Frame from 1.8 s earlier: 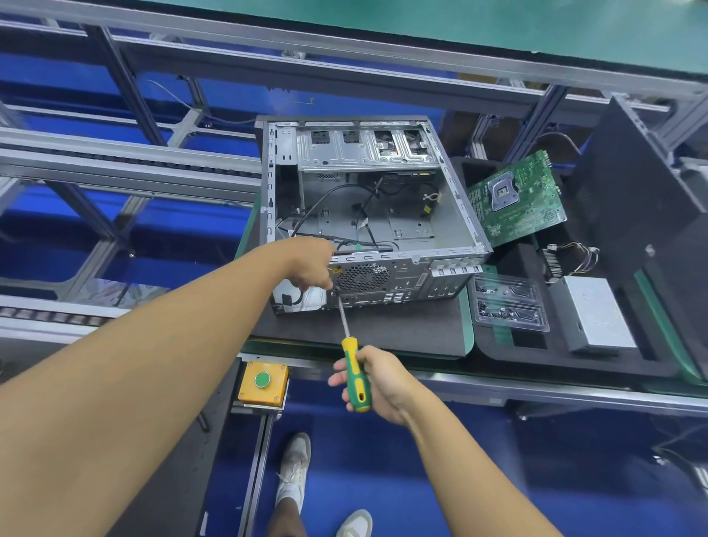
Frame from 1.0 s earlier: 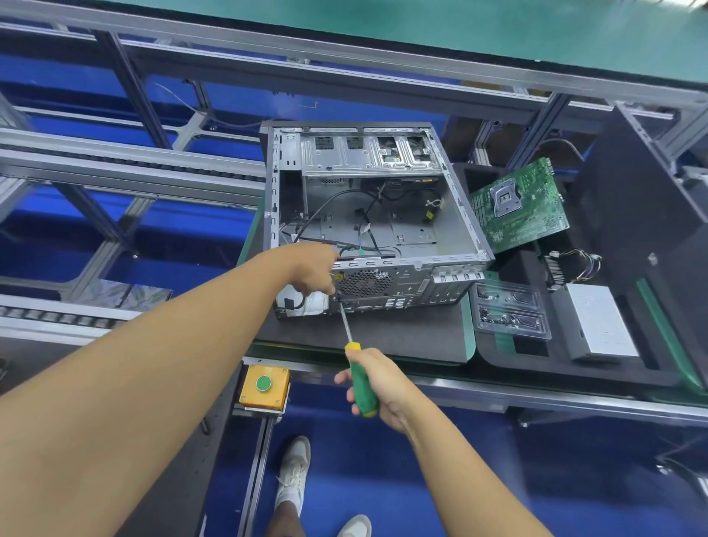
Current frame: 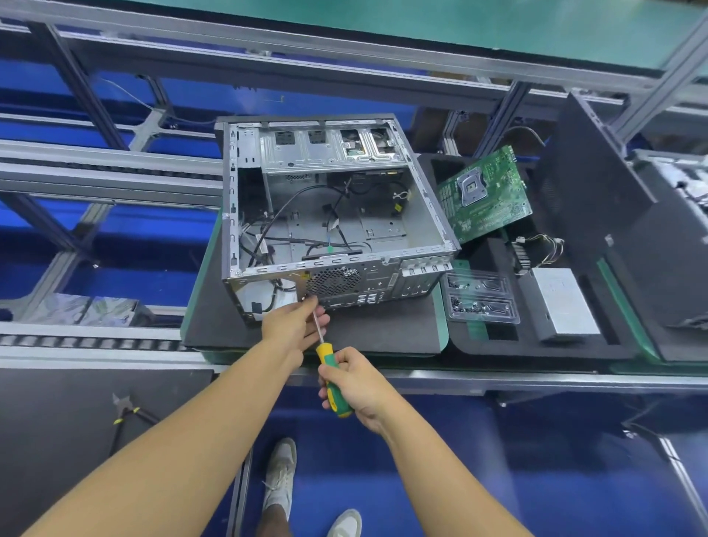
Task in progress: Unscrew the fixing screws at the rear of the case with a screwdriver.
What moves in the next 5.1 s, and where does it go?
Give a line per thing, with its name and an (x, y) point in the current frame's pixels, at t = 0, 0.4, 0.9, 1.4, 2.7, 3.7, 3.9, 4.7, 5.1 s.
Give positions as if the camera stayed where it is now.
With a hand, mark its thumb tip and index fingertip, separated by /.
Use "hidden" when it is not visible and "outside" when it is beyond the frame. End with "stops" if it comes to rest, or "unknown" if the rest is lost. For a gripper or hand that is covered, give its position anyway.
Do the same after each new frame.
green and yellow screwdriver: (325, 352) (423, 355) (558, 349) (490, 316) (324, 334) (324, 333) (322, 335) (316, 334) (323, 330)
left hand: (318, 298)/(318, 304) (370, 335)/(383, 342) (488, 303)/(485, 310) (479, 259)/(493, 255) (309, 277)/(310, 271) (307, 277)/(303, 276) (305, 278)/(302, 277) (307, 279)/(295, 277) (307, 279)/(303, 276)
right hand: (319, 367)/(324, 364) (421, 372)/(423, 371) (546, 358)/(546, 361) (480, 321)/(467, 322) (325, 337)/(313, 339) (326, 334)/(310, 339) (323, 336)/(302, 339) (309, 326)/(298, 345) (306, 330)/(312, 342)

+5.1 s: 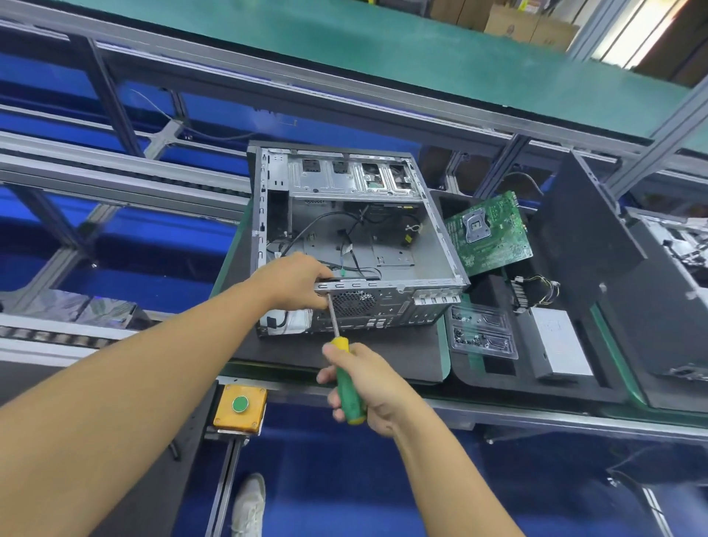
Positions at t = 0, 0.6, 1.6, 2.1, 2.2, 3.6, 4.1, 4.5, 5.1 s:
left hand: (325, 300)/(322, 296) (324, 299)/(325, 292) (326, 299)/(330, 289) (327, 298)/(332, 286) (325, 297)/(328, 287) (327, 299)/(323, 289) (325, 299)/(321, 294) (309, 292)/(320, 269) (332, 294)/(335, 300)
right hand: (325, 349)/(329, 361) (340, 359)/(319, 372) (331, 354)/(337, 365) (324, 365)/(334, 370) (335, 354)/(323, 372) (330, 365)/(341, 365) (331, 352)/(338, 359) (338, 353)/(332, 362) (332, 359)/(341, 358)

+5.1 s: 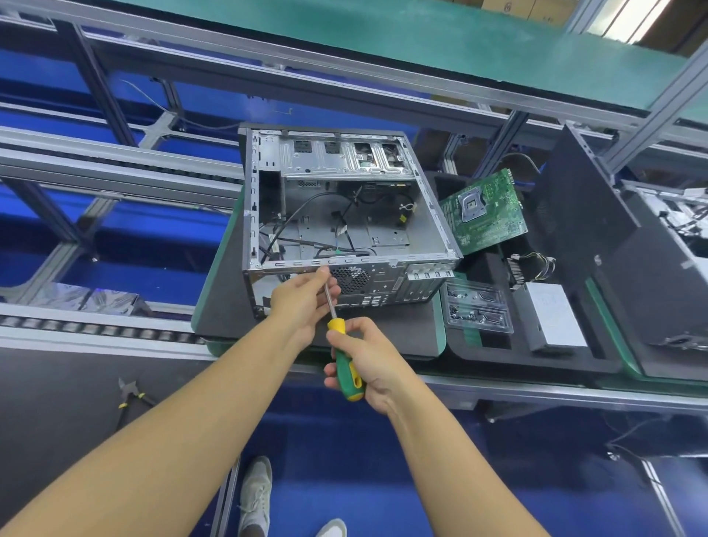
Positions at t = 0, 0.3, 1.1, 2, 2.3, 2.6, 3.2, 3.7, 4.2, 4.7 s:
green and yellow screwdriver: (337, 330) (400, 338) (536, 362) (374, 342) (374, 340) (376, 339) (382, 338) (377, 338) (372, 341) (379, 339)
left hand: (325, 270)/(328, 276) (343, 283)/(355, 291) (483, 301)/(489, 296) (337, 289)/(345, 271) (337, 289)/(341, 278) (337, 288)/(344, 264) (336, 287)/(343, 261) (332, 285)/(342, 254) (330, 288)/(336, 276) (326, 285)/(330, 273)
right hand: (326, 332)/(335, 331) (390, 343)/(395, 345) (526, 365)/(526, 366) (371, 345)/(369, 328) (372, 345)/(369, 325) (376, 342)/(372, 324) (377, 342)/(389, 346) (371, 343)/(381, 350) (366, 348)/(373, 354) (379, 334)/(372, 357)

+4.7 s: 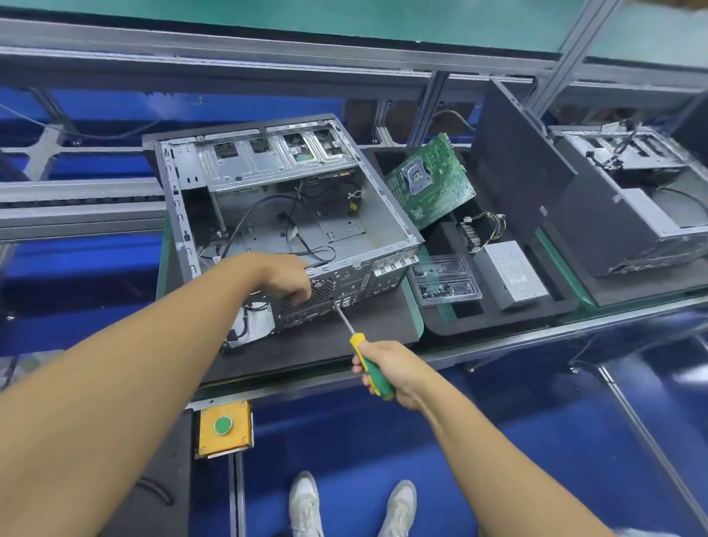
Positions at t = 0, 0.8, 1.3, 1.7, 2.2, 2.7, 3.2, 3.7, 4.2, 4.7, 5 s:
green and yellow screwdriver: (360, 343) (360, 346) (358, 346) (362, 343) (364, 340) (361, 345) (360, 347) (360, 347) (387, 350) (354, 334) (353, 333)
small fixing screw: (335, 306) (337, 305) (337, 305) (336, 305) (338, 306) (338, 307) (336, 306) (339, 305) (349, 333) hidden hidden
right hand: (359, 338)/(356, 364) (353, 356)/(370, 358) (352, 358)/(367, 360) (360, 354)/(375, 356) (363, 355)/(376, 356) (352, 358)/(371, 354) (347, 353)/(363, 353) (353, 354)/(359, 349) (379, 360)/(382, 354) (343, 331)/(350, 323) (346, 330)/(352, 327)

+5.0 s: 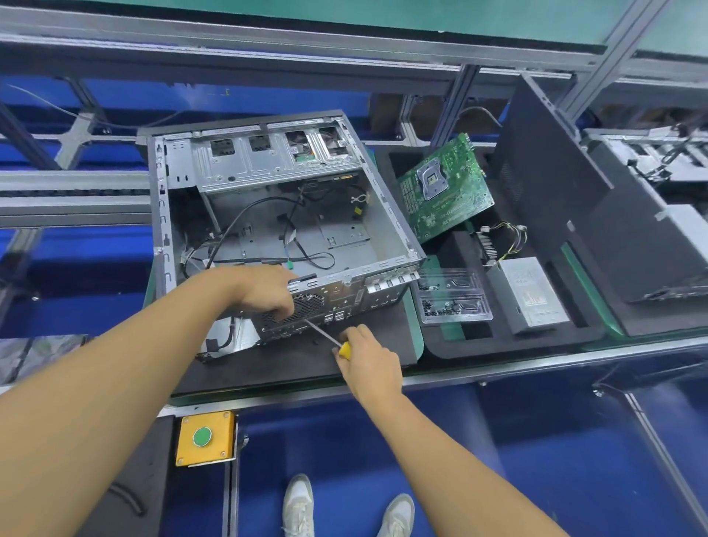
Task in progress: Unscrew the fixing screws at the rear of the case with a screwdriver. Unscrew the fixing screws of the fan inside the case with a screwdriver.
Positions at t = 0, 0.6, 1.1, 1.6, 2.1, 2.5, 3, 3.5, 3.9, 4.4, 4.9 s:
green and yellow screwdriver: (345, 350) (331, 355) (387, 345) (483, 301) (417, 240) (418, 205) (504, 194) (446, 223) (450, 248) (457, 225) (380, 150)
black case fan: hidden (303, 279) (302, 279) (293, 282) (295, 262) (374, 205) (477, 191) (434, 231) (434, 255) stops
left hand: (280, 317)/(287, 296) (277, 320)/(291, 304) (277, 317)/(289, 297) (315, 280)/(310, 294) (317, 266)/(317, 258) (418, 193)/(397, 202) (467, 202)/(464, 194) (424, 181)/(428, 178) (416, 183)/(423, 179) (341, 176)/(355, 168) (343, 285)/(347, 287)
right hand: (337, 346)/(345, 342) (320, 355)/(316, 338) (386, 347)/(378, 336) (478, 305)/(469, 301) (400, 244)/(391, 237) (388, 218)/(385, 186) (481, 203)/(490, 198) (440, 238)/(445, 228) (449, 260)/(444, 248) (452, 234)/(445, 231) (379, 150)/(390, 146)

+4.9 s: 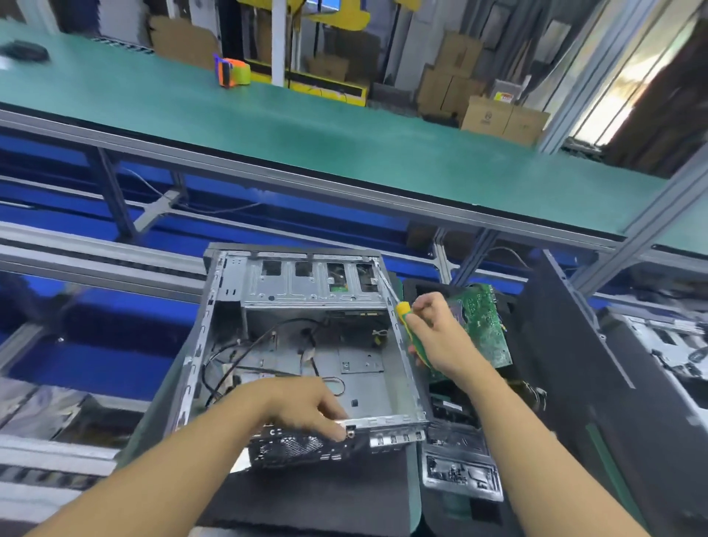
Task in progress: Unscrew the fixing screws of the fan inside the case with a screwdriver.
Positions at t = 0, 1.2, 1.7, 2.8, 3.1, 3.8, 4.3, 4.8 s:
green and yellow screwdriver: (405, 311) (349, 251) (347, 248) (337, 242) (342, 250) (333, 250) stops
left hand: (346, 437)/(350, 437) (327, 286)/(329, 282) (329, 284)/(332, 284) (335, 259)/(346, 242) (338, 260)/(346, 252) (347, 262)/(336, 251) (350, 261)/(337, 245) (349, 263)/(344, 248)
right hand: (404, 310)/(414, 310) (347, 236)/(356, 225) (342, 232)/(354, 223) (337, 238)/(329, 224) (322, 213)/(348, 221) (319, 216)/(349, 218) (321, 214)/(347, 217) (322, 211)/(345, 217)

